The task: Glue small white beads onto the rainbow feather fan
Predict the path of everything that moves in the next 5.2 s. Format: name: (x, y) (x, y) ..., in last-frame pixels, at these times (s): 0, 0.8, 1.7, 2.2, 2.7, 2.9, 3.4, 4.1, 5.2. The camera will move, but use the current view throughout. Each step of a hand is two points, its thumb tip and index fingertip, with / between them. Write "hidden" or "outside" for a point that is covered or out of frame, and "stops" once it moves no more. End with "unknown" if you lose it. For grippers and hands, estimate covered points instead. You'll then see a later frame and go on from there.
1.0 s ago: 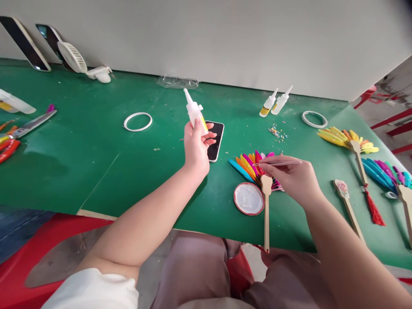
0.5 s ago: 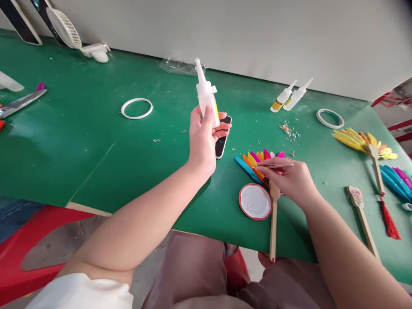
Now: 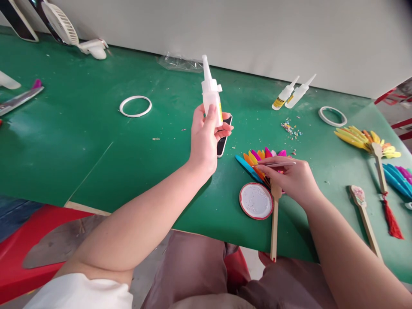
white glue bottle with yellow label: (211, 97) (251, 130) stops
metal tweezers: (276, 165) (277, 165) (279, 164) (286, 163) (269, 179) (266, 179) (264, 179) (269, 177) (278, 163)
left hand: (215, 101)/(220, 105) (251, 130)/(255, 137) (253, 132)/(257, 139) stops
right hand: (259, 167)/(258, 167) (259, 166)/(258, 167) (261, 166)/(260, 167) (268, 162)/(267, 174) (266, 174)/(256, 171) (265, 174)/(256, 173) (264, 174)/(255, 173) (268, 172)/(257, 168) (269, 158)/(270, 167)

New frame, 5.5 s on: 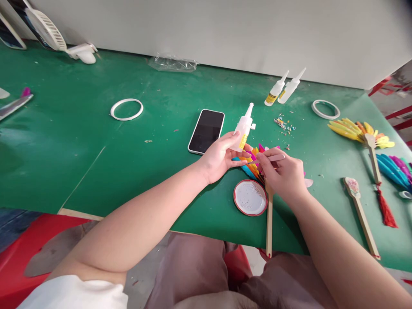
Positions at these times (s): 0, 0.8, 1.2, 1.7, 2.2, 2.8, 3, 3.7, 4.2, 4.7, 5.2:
right hand: (259, 156)/(261, 163) (259, 155)/(261, 163) (260, 155)/(261, 164) (259, 155)/(261, 163) (267, 152)/(266, 161) (260, 154)/(260, 162) stops

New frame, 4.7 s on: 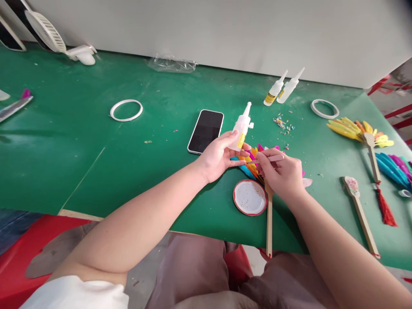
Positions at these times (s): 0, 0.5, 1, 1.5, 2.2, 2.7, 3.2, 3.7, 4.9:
white glue bottle with yellow label: (241, 128) (240, 126) (241, 127) (242, 128) (242, 129) (240, 121) (248, 127) (249, 127) (261, 137)
metal tweezers: (267, 160) (266, 160) (266, 160) (266, 159) (280, 158) (305, 184) (283, 209) (284, 208) hidden
left hand: (240, 128)/(246, 135) (240, 128)/(246, 134) (239, 128)/(246, 135) (240, 128)/(246, 135) (239, 129)/(246, 136) (234, 122)/(251, 126) (240, 127)/(260, 132) (242, 129)/(261, 133) (255, 135)/(252, 136)
right hand: (259, 155)/(258, 162) (258, 156)/(258, 163) (258, 155)/(258, 162) (259, 155)/(258, 162) (273, 150)/(270, 166) (284, 179)/(284, 170) (255, 192)/(265, 186) (257, 190)/(266, 184) unknown

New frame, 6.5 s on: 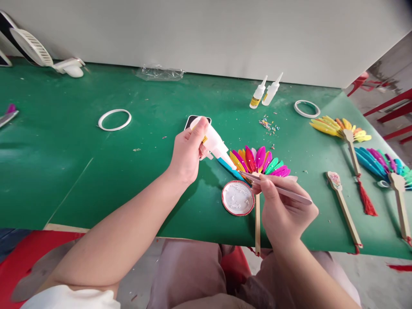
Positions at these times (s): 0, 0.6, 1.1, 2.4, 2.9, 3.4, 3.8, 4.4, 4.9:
white glue bottle with yellow label: (212, 141) (214, 141) (214, 141) (193, 115) (205, 119) (223, 131) (227, 136) (232, 146) (232, 147)
metal tweezers: (276, 188) (275, 188) (276, 187) (256, 158) (250, 163) stops
left hand: (205, 115)/(199, 144) (206, 117)/(202, 143) (208, 116)/(202, 143) (194, 116)/(196, 120) (203, 121)/(208, 123) (218, 131)/(225, 136) (230, 150)/(226, 142) (237, 161)/(231, 155) (237, 162)/(233, 155)
right hand: (260, 181)/(261, 178) (258, 182)/(259, 179) (262, 181)/(262, 179) (244, 159)/(243, 162) (240, 165)/(239, 167) stops

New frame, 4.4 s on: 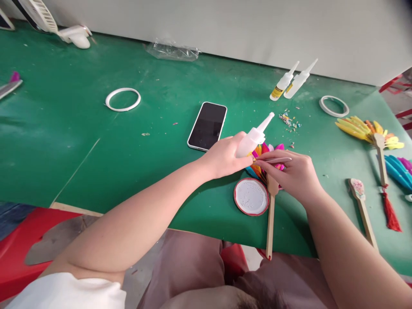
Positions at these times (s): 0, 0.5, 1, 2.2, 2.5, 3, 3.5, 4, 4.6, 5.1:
left hand: (257, 157)/(249, 150) (257, 158)/(252, 150) (257, 153)/(255, 144) (256, 157)/(250, 148) (255, 157)/(250, 146) (255, 154)/(250, 144) (256, 158)/(250, 148) stops

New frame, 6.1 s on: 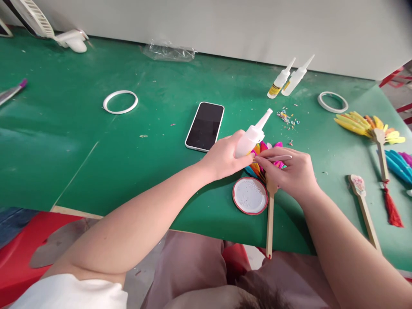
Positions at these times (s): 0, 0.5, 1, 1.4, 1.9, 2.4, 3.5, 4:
white glue bottle with yellow label: (251, 137) (250, 138) (250, 139) (249, 139) (248, 135) (247, 134) (236, 114) (238, 120)
metal tweezers: (272, 159) (272, 159) (272, 158) (286, 156) (288, 155) (287, 156) hidden (366, 185)
left hand: (255, 155)/(249, 146) (254, 156)/(249, 145) (253, 156)/(250, 144) (253, 155)/(248, 145) (255, 152)/(248, 143) (255, 151)/(250, 142) (246, 118)/(237, 114) (242, 109)/(230, 118)
right hand: (256, 158)/(257, 162) (255, 159)/(256, 161) (256, 159)/(256, 162) (268, 154)/(268, 158) stops

